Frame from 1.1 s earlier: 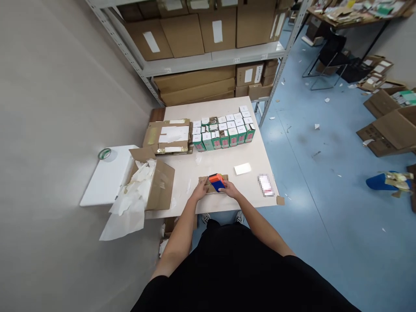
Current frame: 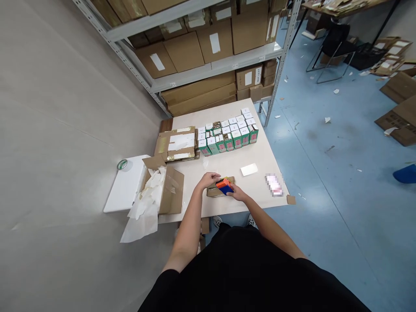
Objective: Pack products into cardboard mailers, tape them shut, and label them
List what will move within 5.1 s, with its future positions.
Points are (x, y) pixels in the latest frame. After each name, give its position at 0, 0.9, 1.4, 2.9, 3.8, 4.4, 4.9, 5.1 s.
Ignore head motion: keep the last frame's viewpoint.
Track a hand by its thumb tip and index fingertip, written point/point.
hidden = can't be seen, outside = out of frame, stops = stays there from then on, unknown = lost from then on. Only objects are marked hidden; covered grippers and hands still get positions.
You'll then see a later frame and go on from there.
orange and blue tape dispenser: (225, 186) (225, 188) (230, 187) (221, 183) (231, 182) (255, 179) (249, 183) (248, 183)
left hand: (221, 180)/(221, 178) (218, 179)/(218, 182) (196, 177)/(197, 179) unknown
right hand: (226, 194)/(224, 186) (225, 191)/(226, 189) (230, 188)/(233, 186) (218, 185)/(228, 182) (230, 184)/(238, 181) (254, 180)/(262, 178) (247, 183)/(255, 182) (247, 183)/(255, 183)

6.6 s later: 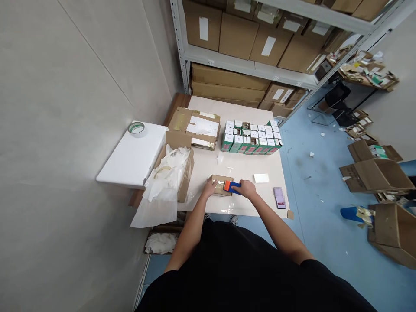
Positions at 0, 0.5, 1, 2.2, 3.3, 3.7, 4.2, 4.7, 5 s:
small brown cardboard mailer: (221, 185) (238, 186) (244, 185) (228, 178) (240, 185) (236, 183) (222, 176) (233, 177) (237, 179)
orange and blue tape dispenser: (232, 186) (249, 188) (257, 187) (232, 178) (269, 195) (260, 191) (228, 175) (243, 176) (261, 180)
left hand: (217, 180)/(216, 178) (236, 178)/(234, 177) (241, 177)/(240, 178) (220, 171)/(219, 172) (234, 178)/(231, 180) (228, 177)/(224, 176) (218, 168)/(216, 168) (231, 172)/(227, 172) (235, 173)/(232, 173)
right hand: (232, 187)/(240, 187) (253, 188)/(258, 188) (262, 186)/(264, 189) (233, 177)/(239, 180) (272, 194)/(278, 196) (262, 189)/(268, 193) (229, 174)/(236, 174) (243, 175)/(250, 175) (262, 179)/(269, 180)

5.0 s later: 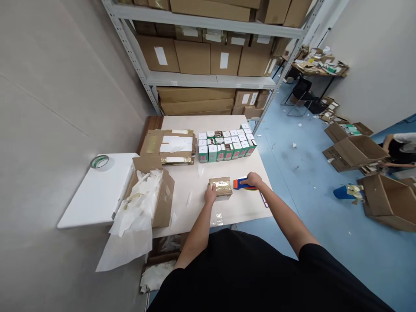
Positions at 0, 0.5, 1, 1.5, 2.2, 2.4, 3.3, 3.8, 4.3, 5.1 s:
orange and blue tape dispenser: (242, 184) (244, 186) (245, 195) (253, 199) stops
white shipping label: (245, 180) (245, 180) (245, 180) (245, 180) (245, 180) (245, 180) (245, 178) (246, 178) (247, 177) (230, 186)
left hand: (214, 183)/(212, 183) (214, 183)/(212, 184) (213, 183)/(212, 184) (213, 183)/(211, 183) (216, 188)/(209, 180) (217, 195)/(211, 182) (243, 183)/(242, 179) (243, 181)/(238, 176) (244, 182)/(245, 181) (232, 180)/(233, 180)
right hand: (240, 183)/(248, 182) (242, 186)/(248, 184) (246, 197)/(249, 195) (245, 194)/(245, 189) (232, 181)/(229, 184) (232, 186)/(231, 184) (249, 187)/(249, 183) (249, 190)/(245, 185) (255, 184)/(252, 181) (247, 178)/(245, 178)

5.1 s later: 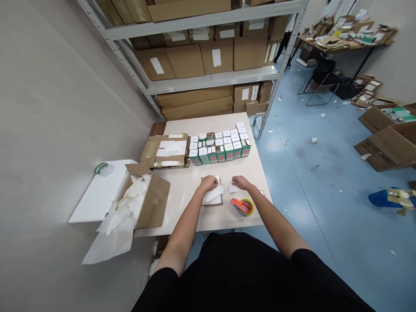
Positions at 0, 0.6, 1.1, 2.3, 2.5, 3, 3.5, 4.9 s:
white shipping label: (214, 192) (212, 171) (209, 176) (215, 182) (215, 185) (213, 194) (187, 213) outside
left hand: (216, 186)/(218, 186) (206, 169)/(203, 169) (202, 172)/(199, 172) (207, 180)/(217, 182) (205, 185)/(220, 181) (218, 199)/(215, 187) (183, 218)/(188, 212) outside
right hand: (234, 184)/(232, 184) (224, 185)/(223, 183) (221, 187)/(220, 187) (222, 187)/(222, 188) (224, 188)/(224, 188) (219, 194)/(219, 195) (189, 216)/(193, 214) (141, 266)/(140, 266)

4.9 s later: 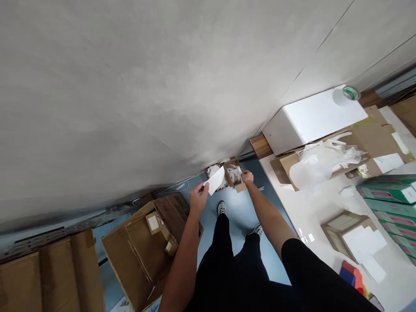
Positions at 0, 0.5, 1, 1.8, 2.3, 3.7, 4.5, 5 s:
small brown cardboard mailer: (351, 236) (351, 236) (351, 236) (351, 236) (351, 236) (351, 236) (352, 227) (354, 220)
white shipping label: (216, 180) (237, 174) (396, 249) outside (370, 227) (354, 224) (349, 226) (352, 219)
left hand: (208, 183)/(209, 184) (232, 178)/(232, 176) (397, 247)/(388, 245) outside/(404, 242) (362, 222)/(364, 221) (346, 217)/(349, 217) (346, 223)/(355, 214) (347, 214)/(352, 203)
right hand: (242, 174)/(243, 173) (256, 181)/(255, 178) outside/(401, 247) outside/(414, 260) (364, 232)/(365, 234) (354, 230)/(360, 234) (353, 231)/(361, 240) (362, 231)/(357, 230)

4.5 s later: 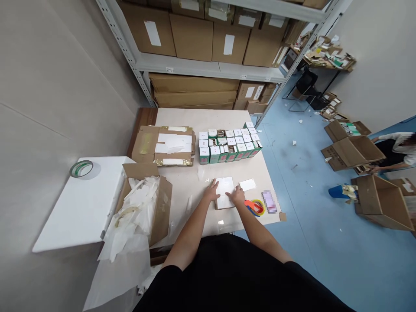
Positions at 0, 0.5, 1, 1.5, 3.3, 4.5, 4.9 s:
small brown cardboard mailer: (224, 192) (218, 192) (210, 194) (215, 189) outside hidden hidden
white shipping label: (224, 192) (218, 191) hidden hidden outside hidden hidden
left hand: (220, 196)/(219, 182) (214, 194)/(211, 181) (211, 205)/(203, 193) (221, 203)/(204, 189) outside outside (232, 222)/(221, 212)
right hand: (227, 193)/(235, 189) (225, 192)/(226, 191) (217, 199)/(217, 191) (225, 194)/(223, 185) unknown

